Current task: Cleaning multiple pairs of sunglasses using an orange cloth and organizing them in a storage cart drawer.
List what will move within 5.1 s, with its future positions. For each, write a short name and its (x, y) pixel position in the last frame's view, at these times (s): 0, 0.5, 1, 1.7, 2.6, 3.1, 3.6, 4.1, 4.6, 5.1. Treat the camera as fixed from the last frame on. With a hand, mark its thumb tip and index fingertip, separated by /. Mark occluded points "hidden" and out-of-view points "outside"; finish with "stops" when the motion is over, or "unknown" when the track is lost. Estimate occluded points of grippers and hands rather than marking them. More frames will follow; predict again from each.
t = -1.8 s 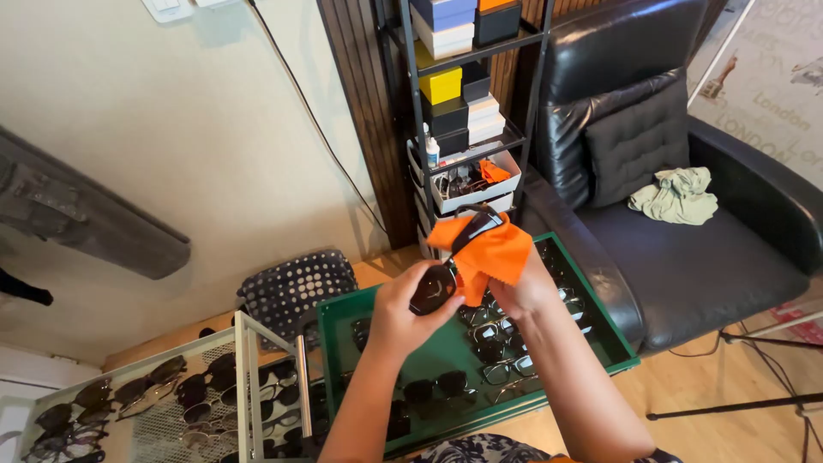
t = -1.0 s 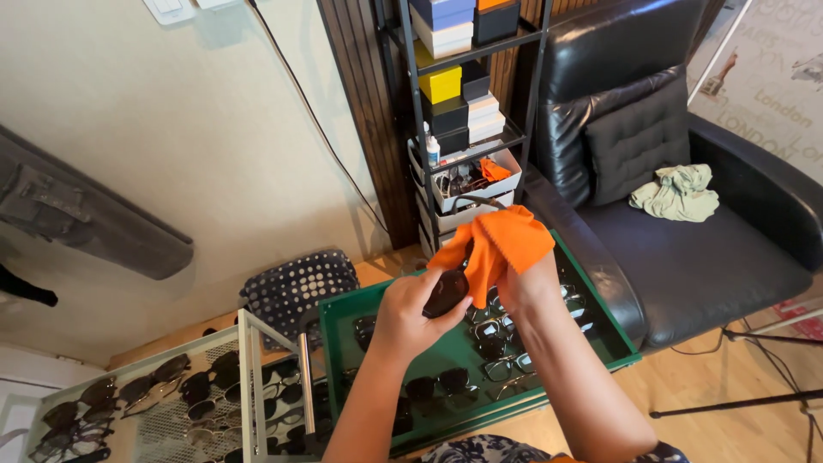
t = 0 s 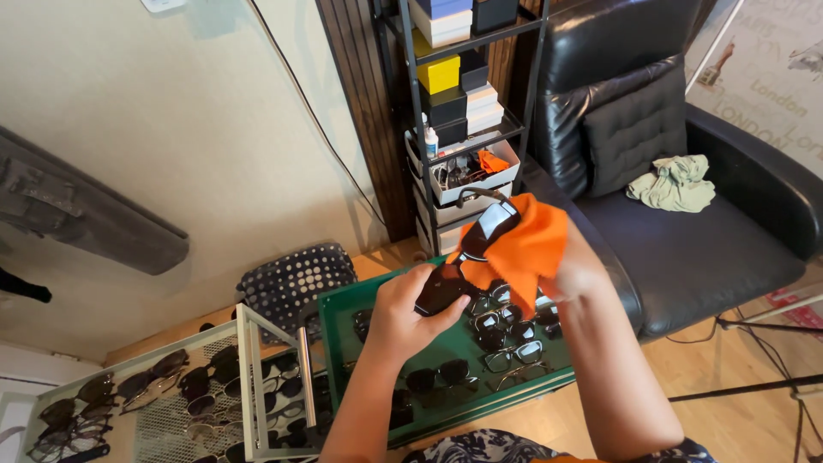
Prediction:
orange cleaning cloth: (527, 247) (527, 241) (514, 243) (513, 250) (495, 268) (476, 275) (496, 275) (476, 294) (489, 271) (485, 266)
dark brown oval sunglasses: (463, 258) (461, 255) (461, 278) (464, 266) (485, 209) (452, 219) (426, 229) stops
left hand: (466, 299)/(441, 268) (459, 295)/(436, 263) (473, 300)/(451, 260) (475, 296)/(451, 263) (485, 291)/(460, 231) (412, 251)/(473, 230) (411, 237)/(436, 234) (423, 243)/(448, 250) (430, 255)/(451, 255) (428, 253)/(448, 253)
right hand: (499, 255)/(479, 234) (507, 248)/(496, 226) (497, 220)/(504, 208) (502, 237)/(503, 211) (477, 264)/(487, 229) (458, 270)/(457, 241) (482, 268)/(468, 253) (451, 292)/(442, 261) (473, 264)/(464, 248) (477, 254)/(465, 238)

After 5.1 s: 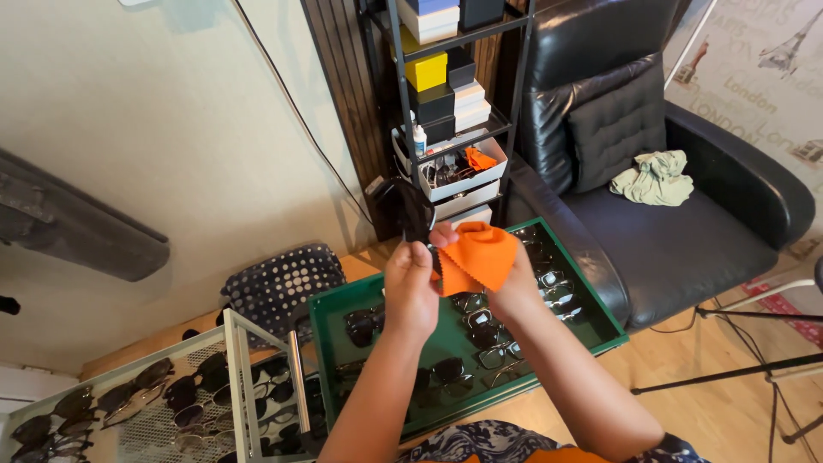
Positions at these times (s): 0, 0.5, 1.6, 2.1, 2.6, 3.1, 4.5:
orange cleaning cloth: (476, 257) (471, 257) (505, 237) (490, 239) (485, 240) (482, 263) (467, 318)
dark brown oval sunglasses: (417, 225) (425, 215) (422, 243) (458, 275) (421, 235) (441, 251) (447, 300)
left hand: (419, 245)/(439, 246) (426, 233)/(446, 240) (408, 264)/(420, 250) (441, 279)/(451, 282) (413, 250)/(416, 251) (433, 259)/(431, 268) (423, 311)/(415, 303)
right hand: (467, 245)/(455, 231) (451, 252)/(452, 241) (499, 230)/(484, 220) (491, 226)/(473, 218) (487, 236)/(469, 214) (466, 218)/(452, 209) (476, 286)/(473, 289)

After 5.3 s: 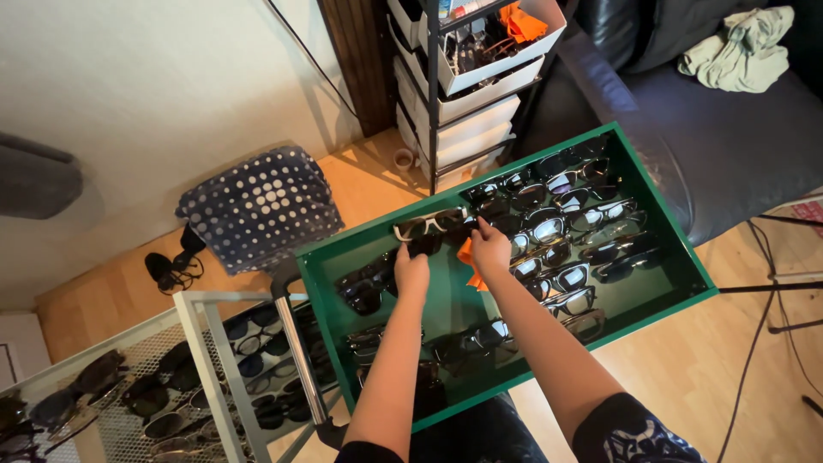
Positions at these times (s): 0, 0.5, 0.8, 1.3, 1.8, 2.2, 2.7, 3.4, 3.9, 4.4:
orange cleaning cloth: (469, 260) (467, 264) (489, 258) (516, 332) (509, 320) (516, 297) (603, 251) (674, 225) (734, 238) (755, 266)
black square sunglasses: (468, 341) (468, 341) (468, 341) (468, 341) (475, 337) (476, 300) (565, 338) hidden hidden hidden
left hand: (423, 255)/(409, 237) (418, 253)/(404, 230) (420, 253)/(397, 234) (455, 337)/(447, 336) (450, 334)/(437, 333) (440, 275)/(430, 284) (493, 315)/(464, 248) (573, 341)/(510, 290) (594, 341)/(541, 299) (601, 337)/(554, 304)
right hand: (474, 229)/(479, 218) (468, 238)/(480, 215) (492, 232)/(495, 216) (494, 320)/(495, 315) (490, 300)/(490, 298) (493, 265)/(498, 277) (571, 202)/(550, 192) (766, 188)/(721, 135) (820, 213)/(753, 151) outside/(741, 173)

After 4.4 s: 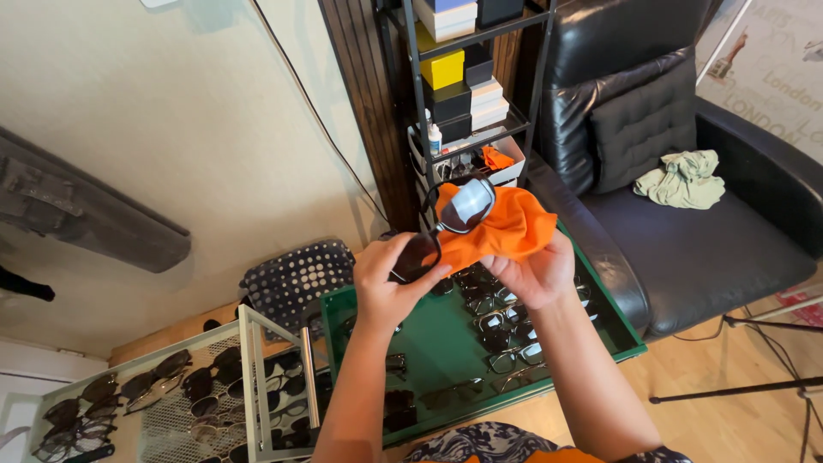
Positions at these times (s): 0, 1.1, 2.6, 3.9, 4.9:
orange cleaning cloth: (504, 226) (509, 249) (497, 239) (495, 220) (493, 229)
black square sunglasses: (438, 230) (461, 243) (444, 268) (447, 239) (453, 186)
left hand: (444, 260)/(413, 235) (462, 282)/(442, 248) (476, 294)/(457, 263) (456, 272)/(435, 239) (466, 213)/(439, 191)
right hand: (537, 210)/(491, 189) (507, 245)/(484, 216) (533, 206)/(525, 193) (513, 181)/(498, 187) (516, 209)/(488, 190)

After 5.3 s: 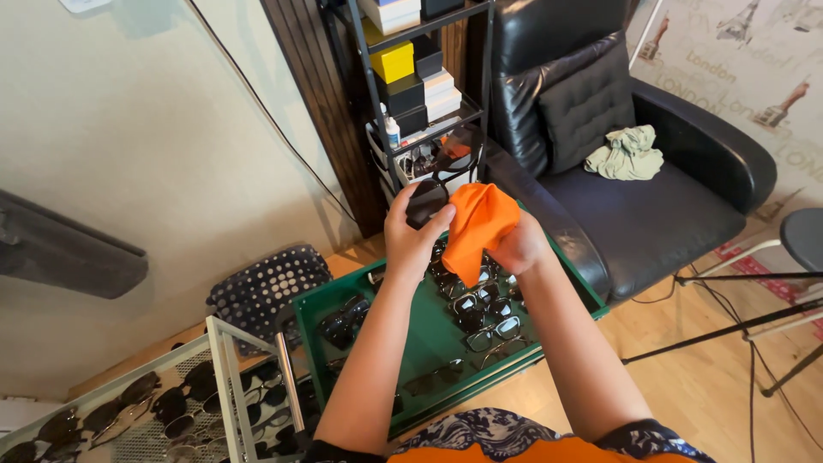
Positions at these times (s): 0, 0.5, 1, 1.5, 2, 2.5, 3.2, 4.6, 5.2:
orange cleaning cloth: (477, 225) (498, 247) (489, 236) (480, 227) (473, 228) (469, 232) (473, 234) (466, 237) (475, 234)
black square sunglasses: (441, 179) (437, 166) (448, 179) (455, 188) (445, 187) (444, 192) (413, 186) (423, 191) (429, 197)
left hand: (450, 208)/(431, 184) (455, 195)/(426, 172) (467, 216)/(427, 183) (406, 194)/(458, 176) (385, 217)/(472, 195) (402, 208)/(469, 193) (400, 197)/(422, 192) (423, 203)/(438, 204) (433, 212)/(450, 216)
right hand: (501, 195)/(472, 192) (521, 217)/(471, 207) (514, 212)/(478, 196) (477, 207)/(468, 198) (469, 214)/(461, 204) (468, 218)/(458, 211) (469, 226)/(461, 208) (450, 240)/(446, 220) (461, 226)/(457, 210)

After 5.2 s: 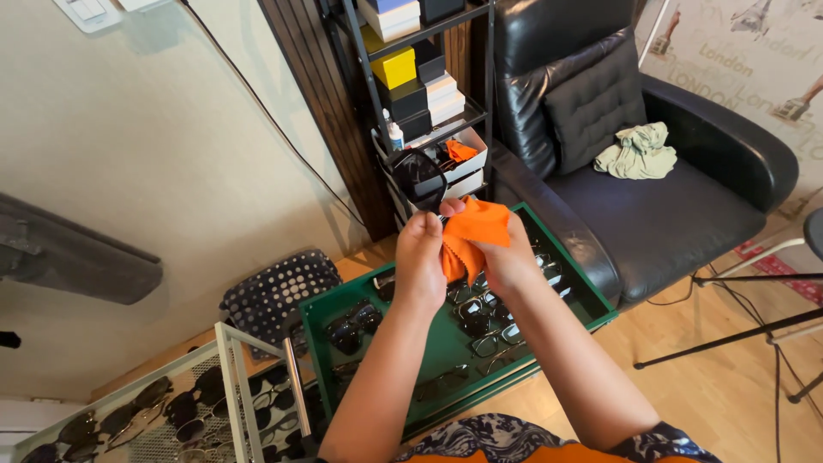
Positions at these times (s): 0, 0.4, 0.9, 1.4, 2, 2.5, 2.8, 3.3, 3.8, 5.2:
orange cleaning cloth: (473, 235) (486, 236) (483, 237) (496, 244) (487, 246) (498, 231) (493, 269) (450, 214) (498, 178) (490, 295)
black square sunglasses: (427, 199) (435, 208) (421, 209) (434, 222) (423, 222) (444, 252) (448, 265) (462, 272) (467, 288) (428, 267)
left hand: (431, 214)/(448, 218) (432, 216)/(448, 220) (414, 221)/(430, 222) (426, 225)/(440, 230) (417, 227)/(434, 231) (432, 255)/(440, 255) (444, 273)/(448, 275) (460, 282)/(470, 293) (468, 294)/(463, 300) (422, 270)/(423, 275)
right hand: (460, 228)/(455, 211) (474, 242)/(461, 222) (475, 245)/(469, 214) (478, 261)/(465, 243) (474, 252)/(457, 238) (495, 233)/(483, 230) (475, 274)/(462, 268) (461, 226)/(456, 221) (494, 170)/(490, 162) (454, 240)/(442, 227)

